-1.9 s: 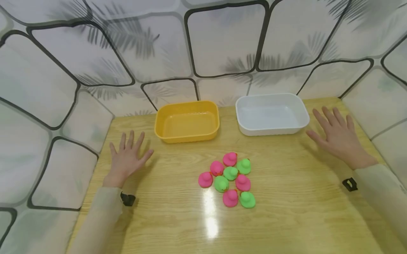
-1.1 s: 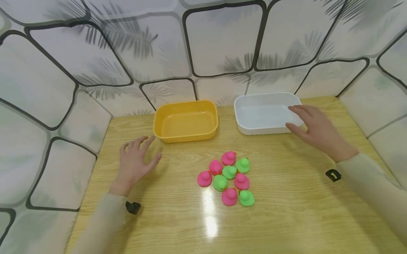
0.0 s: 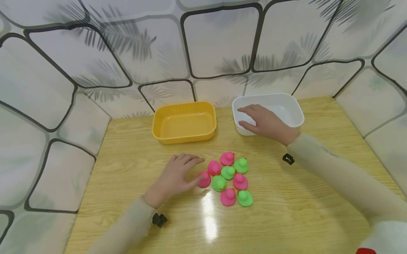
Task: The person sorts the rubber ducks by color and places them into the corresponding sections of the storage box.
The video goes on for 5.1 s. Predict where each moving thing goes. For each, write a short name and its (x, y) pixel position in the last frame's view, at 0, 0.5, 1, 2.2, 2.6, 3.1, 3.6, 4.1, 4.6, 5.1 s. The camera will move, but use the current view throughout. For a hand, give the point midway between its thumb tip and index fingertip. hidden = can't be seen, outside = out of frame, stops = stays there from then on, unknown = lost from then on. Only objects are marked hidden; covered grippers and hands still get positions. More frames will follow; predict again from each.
pink rubber duck: (228, 198) (228, 198) (228, 198) (231, 192) (220, 172) (203, 146) (189, 125) (182, 125) stops
left hand: (204, 169) (222, 182) (234, 194) (231, 189) (222, 169) (204, 143) (190, 122) (183, 120) (185, 125) (201, 139)
right hand: (239, 117) (226, 118) (220, 117) (214, 119) unknown

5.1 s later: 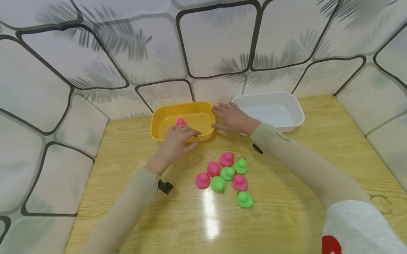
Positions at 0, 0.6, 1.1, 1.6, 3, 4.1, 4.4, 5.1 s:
pink rubber duck: (240, 183) (240, 183) (240, 183) (241, 184) (235, 175) (199, 133) (194, 123) (189, 130)
left hand: (200, 139) (229, 166) (241, 181) (241, 181) (234, 173) (197, 132) (192, 122) (195, 122)

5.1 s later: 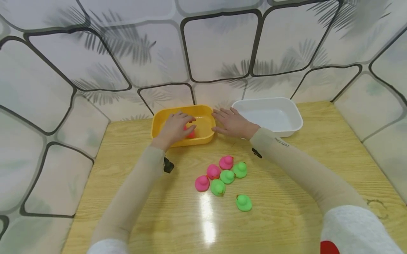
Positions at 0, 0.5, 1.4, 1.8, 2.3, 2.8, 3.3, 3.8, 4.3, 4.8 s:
pink rubber duck: (202, 183) (202, 183) (202, 183) (202, 183) (202, 183) (192, 174) (190, 160) (188, 145) (189, 127) (192, 119)
left hand: (195, 125) (192, 132) (202, 172) (203, 181) (204, 181) (193, 173) (191, 158) (189, 143) (190, 125) (194, 118)

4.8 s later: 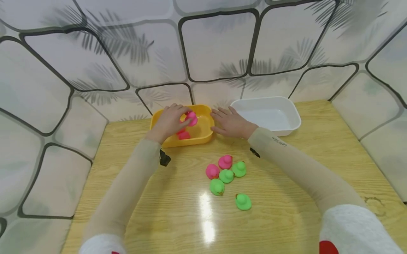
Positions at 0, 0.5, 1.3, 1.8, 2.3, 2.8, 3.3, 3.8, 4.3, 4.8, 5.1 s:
pink rubber duck: (191, 119) (196, 122) stops
pink rubber duck: (212, 171) (212, 171) (212, 171) (212, 171) (212, 171) (212, 171) (212, 171) (207, 171) (199, 164) (197, 152) (198, 144)
left hand: (192, 117) (195, 119) (195, 126) (201, 140) (208, 159) (212, 170) (214, 172) (208, 171) (199, 163) (197, 152) (199, 143)

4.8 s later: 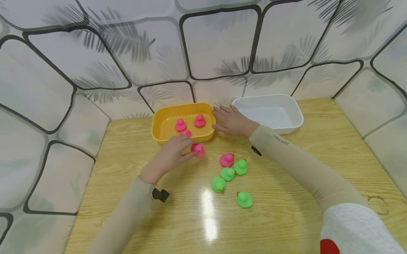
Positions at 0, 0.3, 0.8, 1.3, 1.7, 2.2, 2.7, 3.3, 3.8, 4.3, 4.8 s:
pink rubber duck: (198, 150) (199, 142) (200, 128) (199, 121) (197, 119) (195, 132) stops
left hand: (199, 150) (200, 141) (200, 127) (200, 121) (197, 120) (195, 123) (201, 131) (219, 153) (229, 158) stops

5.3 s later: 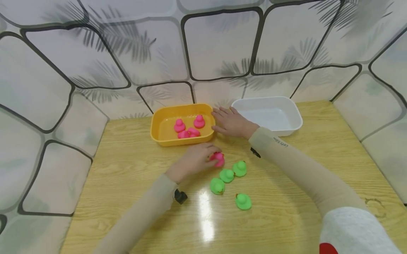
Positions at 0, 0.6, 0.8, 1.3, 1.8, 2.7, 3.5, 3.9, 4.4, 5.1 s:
pink rubber duck: (218, 159) (204, 152) (199, 149) (190, 138) (180, 126) (167, 127) (166, 124) stops
left hand: (220, 157) (206, 150) (201, 147) (191, 136) (180, 122) (168, 123) (186, 129) (201, 131) (214, 125) (233, 117)

